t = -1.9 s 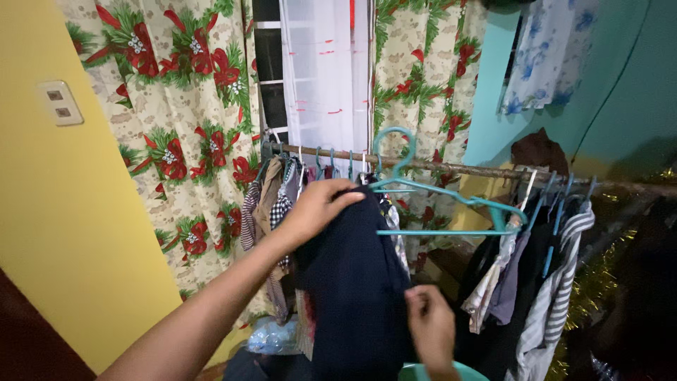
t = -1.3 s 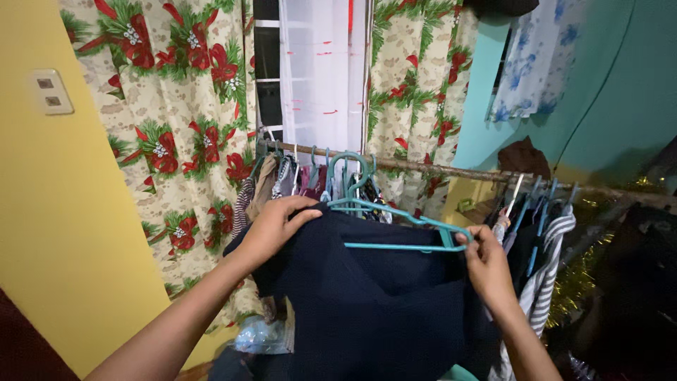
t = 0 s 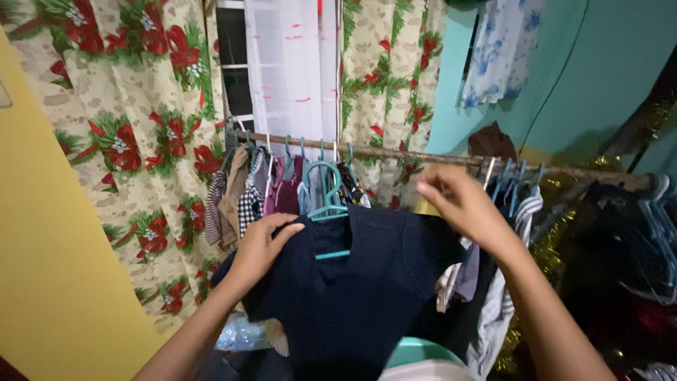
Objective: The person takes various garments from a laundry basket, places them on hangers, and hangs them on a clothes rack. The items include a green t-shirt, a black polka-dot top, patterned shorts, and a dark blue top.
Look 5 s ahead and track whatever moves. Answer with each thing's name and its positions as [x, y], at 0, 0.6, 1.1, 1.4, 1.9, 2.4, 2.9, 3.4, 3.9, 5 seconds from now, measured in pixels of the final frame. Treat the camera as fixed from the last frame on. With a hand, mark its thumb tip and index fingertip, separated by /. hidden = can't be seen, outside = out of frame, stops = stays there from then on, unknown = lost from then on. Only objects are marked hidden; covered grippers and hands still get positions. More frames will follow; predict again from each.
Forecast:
navy V-neck t-shirt: [354, 296] [354, 290] [352, 298] [353, 297] [359, 288] [355, 298] [352, 302] [341, 289] [353, 211] [385, 213]
teal plastic hanger: [330, 215] [332, 209] [345, 214] [343, 212] [362, 204] [359, 206] [350, 212] [342, 194] [366, 92] [439, 106]
left hand: [299, 228]/[296, 221] [291, 222]/[288, 213] [305, 225]/[305, 217] [300, 222]/[299, 215] [274, 225]/[276, 217] [249, 204]/[260, 203] [287, 219]/[288, 222] [290, 201]/[286, 192] [268, 242]/[261, 246] [278, 277]/[276, 279]
right hand: [419, 187]/[419, 180] [470, 212]/[467, 203] [424, 221]/[428, 217] [415, 232]/[432, 223] [435, 223]/[442, 216] [433, 225]/[439, 219] [426, 225]/[433, 220] [418, 206]/[429, 210] [438, 117]/[449, 112] [490, 145]/[502, 149]

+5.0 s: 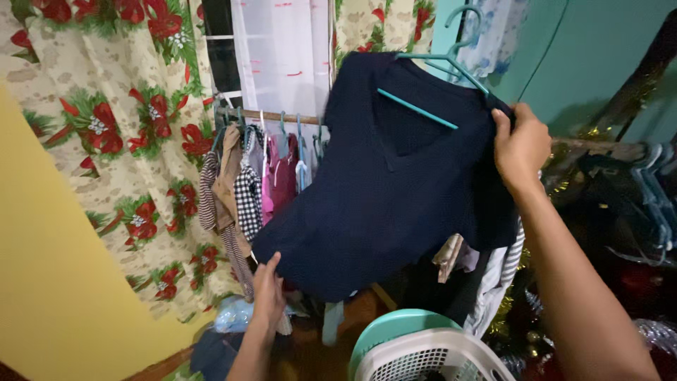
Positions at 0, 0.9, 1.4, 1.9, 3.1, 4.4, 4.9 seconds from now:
navy V-neck t-shirt: [386, 185] [384, 212] [382, 213] [399, 181] [416, 156] [414, 220] [420, 226]
teal plastic hanger: [442, 69] [427, 96] [420, 115] [491, 73] outside [427, 106] [432, 110]
left hand: [277, 255]/[274, 257] [296, 300]/[301, 290] [296, 198]/[295, 188] [262, 237]/[291, 245] [270, 302]/[280, 314] [358, 105]/[352, 108] [361, 121]/[357, 117]
right hand: [496, 109]/[508, 114] [480, 133]/[490, 132] [467, 158]/[478, 159] [532, 123]/[544, 132] [558, 52]/[569, 46] [515, 136]/[527, 131] [521, 149]/[522, 139]

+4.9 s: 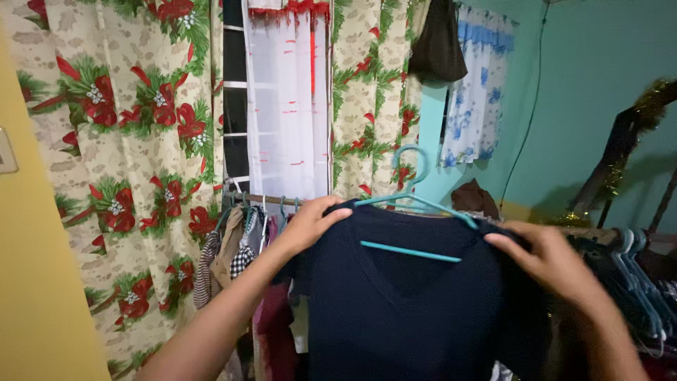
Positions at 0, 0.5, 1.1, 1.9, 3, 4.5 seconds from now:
navy V-neck t-shirt: [407, 312] [467, 317] [438, 270] [372, 294] [352, 291] [375, 322]
teal plastic hanger: [408, 204] [461, 198] [426, 162] [367, 227] [352, 222] hidden
left hand: [348, 213]/[346, 209] [338, 237]/[336, 233] [380, 273]/[372, 255] [346, 280]/[337, 266] [346, 286]/[342, 262] outside
right hand: [489, 238]/[491, 228] [550, 237]/[573, 238] [475, 181]/[489, 185] [390, 247]/[400, 252] [351, 270]/[368, 261] outside

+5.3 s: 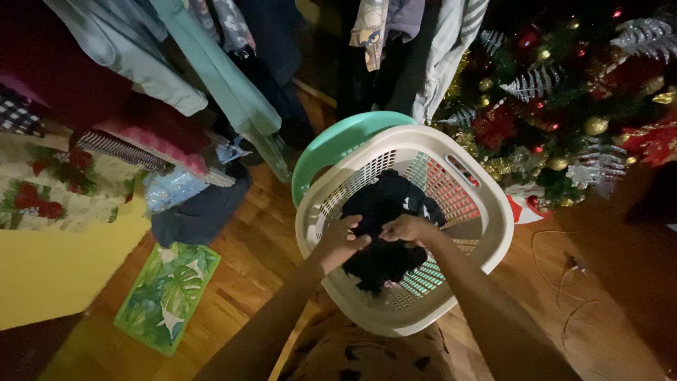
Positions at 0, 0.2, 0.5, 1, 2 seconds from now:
black garment with white markings: [383, 235] [383, 235] [378, 239] [375, 238] [364, 203]
left hand: [369, 237]/[358, 217] [385, 253]/[365, 213] [360, 230]/[352, 229] [349, 229]/[342, 230] [379, 183]/[308, 140]
right hand: [384, 234]/[384, 234] [373, 223]/[369, 225] [369, 192]/[362, 190] [387, 218]/[386, 205] [366, 152]/[386, 143]

